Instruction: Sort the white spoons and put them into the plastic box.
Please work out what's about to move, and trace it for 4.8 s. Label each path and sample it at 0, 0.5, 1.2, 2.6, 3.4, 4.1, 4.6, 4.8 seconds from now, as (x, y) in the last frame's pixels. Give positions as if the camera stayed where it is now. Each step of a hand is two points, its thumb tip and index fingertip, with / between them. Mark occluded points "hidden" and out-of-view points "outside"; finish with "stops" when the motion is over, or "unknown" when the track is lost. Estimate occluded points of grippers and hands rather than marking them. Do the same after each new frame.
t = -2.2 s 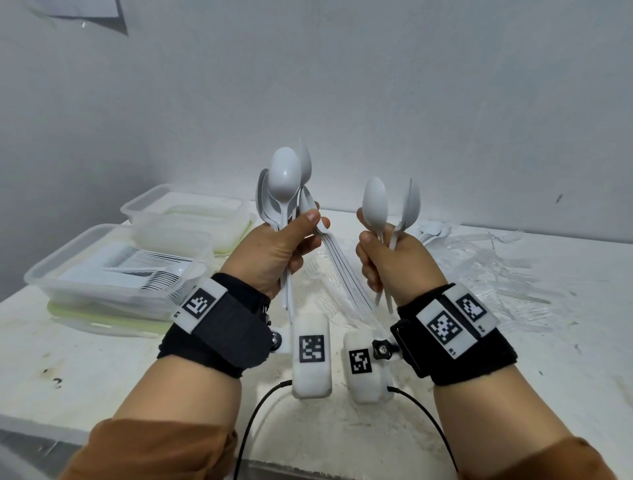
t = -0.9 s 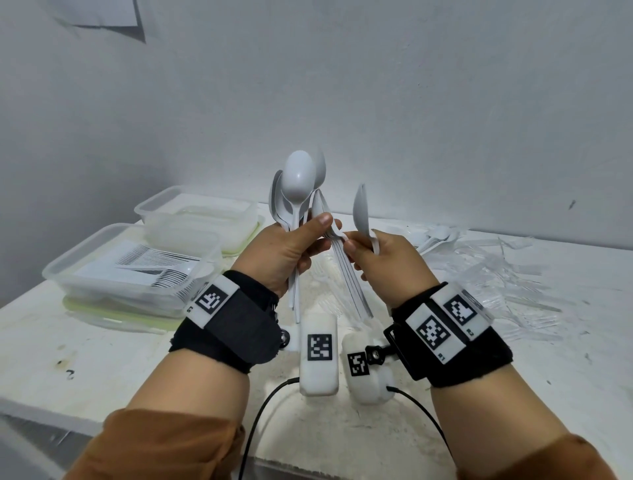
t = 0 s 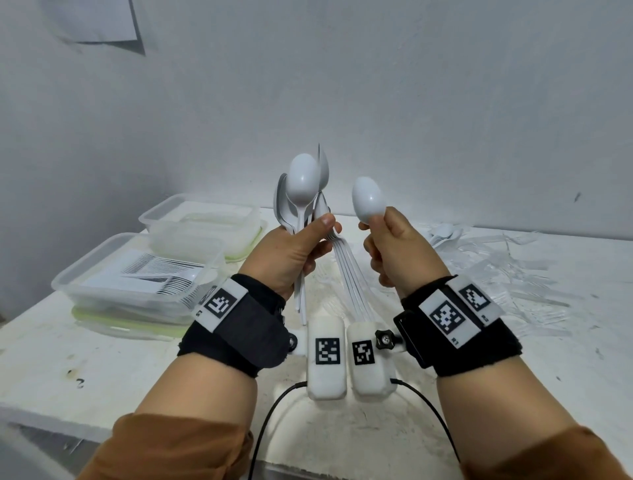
stack of white plastic spoons: (339, 247) (342, 247) (346, 245) (369, 215) (344, 209) (337, 207) (340, 201) (345, 203)
pair of white plastic spoons: (378, 228) (356, 230) (355, 238) hidden hidden hidden hidden hidden
loose bunch of white plastic spoons: (300, 218) (301, 215) (304, 213) (304, 212) (300, 209) (296, 212) (291, 209) (293, 205)
left hand: (330, 214)/(337, 223) (330, 210)/(335, 221) (338, 212)/(342, 233) (318, 195)/(326, 215) (320, 193)/(326, 207) (325, 205)/(334, 212) (315, 197)/(328, 196) (317, 188)/(330, 194)
right hand: (369, 212)/(359, 226) (354, 226)/(345, 227) (348, 232)/(347, 230) (370, 217)/(352, 217) (341, 214)/(329, 214) (332, 206)/(330, 215) (336, 206)/(329, 204) (338, 212)/(327, 208)

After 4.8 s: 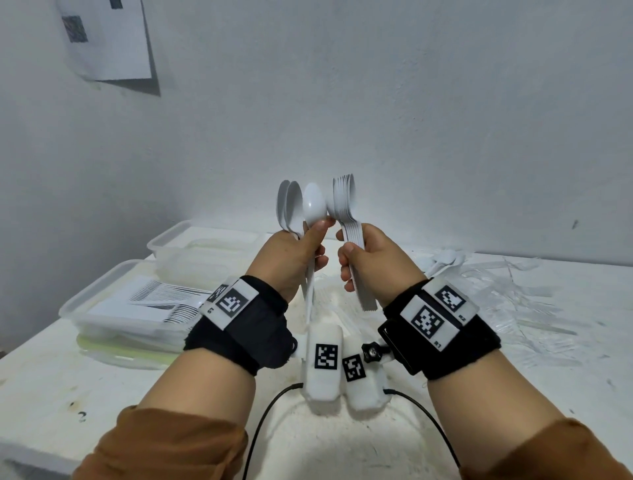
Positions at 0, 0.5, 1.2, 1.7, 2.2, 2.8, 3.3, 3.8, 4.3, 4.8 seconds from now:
stack of white plastic spoons: (352, 233) (386, 222) (402, 209) (421, 202) (425, 189) (305, 181) (226, 183) (234, 164) (254, 156) (231, 169)
loose bunch of white plastic spoons: (302, 235) (322, 212) (359, 204) (378, 195) (373, 194) (268, 186) (186, 181) (192, 168) (234, 159) hidden
left hand: (325, 218)/(337, 224) (351, 202)/(347, 208) (394, 192)/(396, 211) (413, 184)/(411, 206) (381, 133)/(396, 170) (278, 158)/(285, 173) (204, 157)/(208, 163) (205, 147)/(211, 150) (242, 149)/(244, 142) (223, 168)/(226, 159)
right hand: (345, 242)/(334, 237) (375, 223)/(366, 222) (391, 209)/(390, 220) (405, 200)/(401, 209) (411, 192)/(404, 193) (292, 183)/(289, 185) (223, 184)/(207, 186) (233, 165)/(217, 170) (247, 157)/(243, 161) (226, 170)/(223, 176)

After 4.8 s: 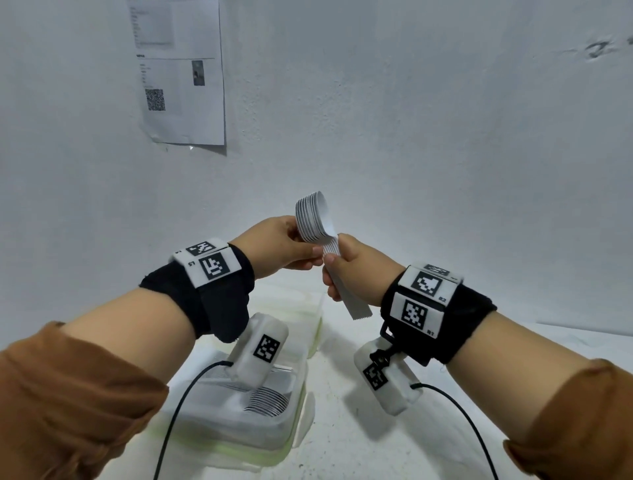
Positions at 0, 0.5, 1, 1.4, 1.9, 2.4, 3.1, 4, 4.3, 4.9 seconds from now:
stack of white plastic spoons: (330, 249) (286, 208) (231, 200) (221, 223) (229, 291) (222, 313) (240, 338) (236, 371) (235, 373) (245, 359)
left hand: (322, 248)/(327, 240) (256, 250)/(259, 232) (216, 238)/(209, 229) (203, 251)/(203, 249) (207, 304)/(201, 306) (194, 315)/(188, 319) (178, 347)/(205, 313) (161, 380)/(204, 333) (153, 382)/(204, 332) (184, 369)/(200, 326)
right hand: (325, 250)/(321, 256) (281, 222)/(271, 207) (220, 221)/(223, 197) (227, 233)/(221, 237) (230, 287)/(228, 268) (216, 318)/(223, 307) (232, 345)/(228, 346) (235, 377)/(235, 372) (238, 380)/(234, 378) (241, 362)/(234, 356)

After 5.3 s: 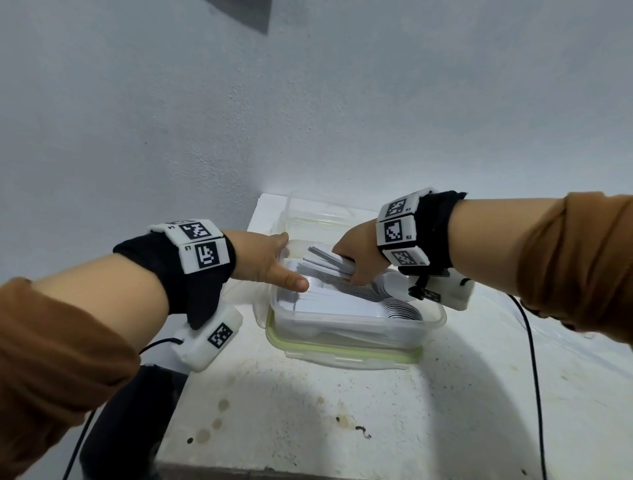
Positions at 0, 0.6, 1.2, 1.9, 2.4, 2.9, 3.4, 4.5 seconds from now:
stack of white plastic spoons: (360, 274) (355, 279) (357, 284) stops
left hand: (307, 282)/(286, 242) (317, 288)/(288, 247) (312, 282)/(287, 244) (316, 291)/(287, 249) (305, 297)/(289, 244) (306, 293)/(288, 244) (305, 291)/(287, 248) (317, 265)/(288, 239)
right hand: (350, 275)/(354, 267) (353, 283)/(359, 279) (350, 297)/(358, 286) (363, 275)/(353, 276) (363, 274)/(351, 276) (376, 270)/(369, 279) (369, 279)/(359, 280) (353, 284)/(347, 272)

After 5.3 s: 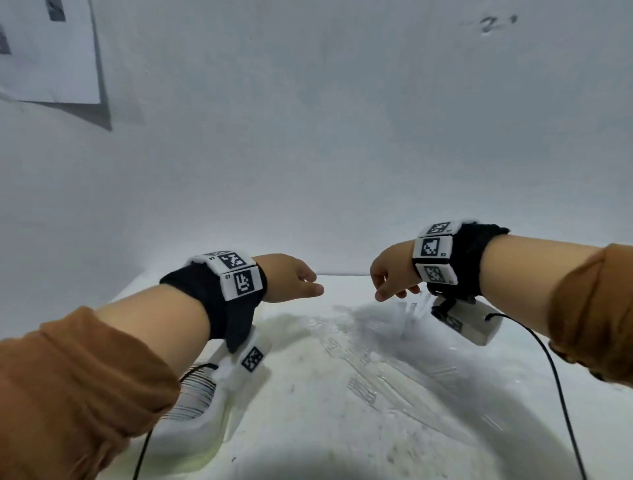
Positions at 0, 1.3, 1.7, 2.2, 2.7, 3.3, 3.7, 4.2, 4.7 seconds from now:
few white plastic spoons: hidden (392, 292) (396, 282) (401, 271) (389, 282) (403, 275) (399, 285) (399, 287) (404, 295)
small bunch of white plastic spoons: hidden (440, 314) (470, 298) (441, 270) (428, 284) (464, 267) (458, 266) (449, 281) (462, 276)
left hand: (324, 286)/(316, 276) (388, 301)/(386, 310) (389, 295)/(390, 299) (405, 310)/(398, 297) (399, 319)/(381, 301) (391, 297)/(404, 294) (400, 292)/(395, 303) (396, 300)/(397, 303) (406, 314)/(398, 311)
right hand: (376, 296)/(387, 292) (437, 302)/(437, 306) (458, 291)/(459, 294) (438, 282)/(437, 284) (431, 298)/(432, 304) (465, 280)/(470, 284) (437, 272)/(459, 275) (444, 300)/(461, 293) (461, 285)/(473, 296)

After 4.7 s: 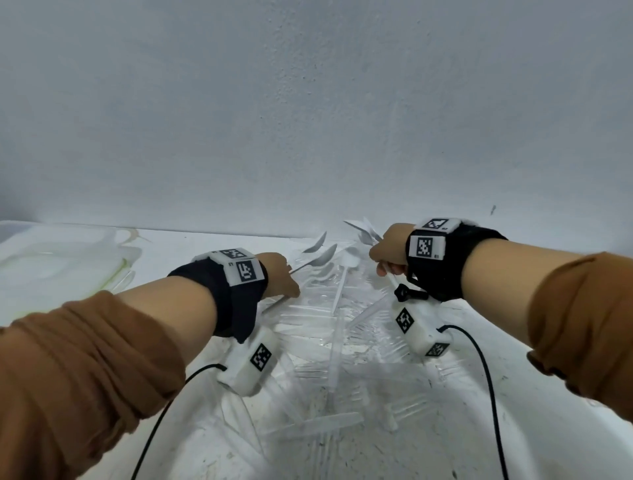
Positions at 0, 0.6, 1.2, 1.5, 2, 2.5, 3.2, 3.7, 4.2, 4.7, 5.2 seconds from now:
few white plastic spoons: (295, 267) (263, 253) (266, 252) (256, 233) (171, 227) (3, 319) outside outside outside outside outside
small bunch of white plastic spoons: (378, 245) (346, 248) (346, 238) (346, 203) (276, 193) (122, 313) (42, 381) (113, 404) (163, 387) (149, 402) (146, 412)
left hand: (296, 291)/(280, 288) (268, 262)/(263, 276) (275, 256)/(272, 274) (265, 247)/(272, 249) (188, 239)/(186, 223) (58, 322)/(45, 310) outside outside/(26, 327) outside/(58, 340) (20, 349)/(74, 333) (17, 323)/(48, 336)
right hand: (378, 258)/(384, 274) (336, 272)/(355, 269) (341, 264)/(351, 262) (331, 234)/(339, 226) (245, 208)/(244, 210) (75, 327)/(70, 337) (9, 377)/outside (57, 383)/(70, 419) (129, 357)/(100, 379) (115, 372)/(68, 408) (26, 378)/(123, 385)

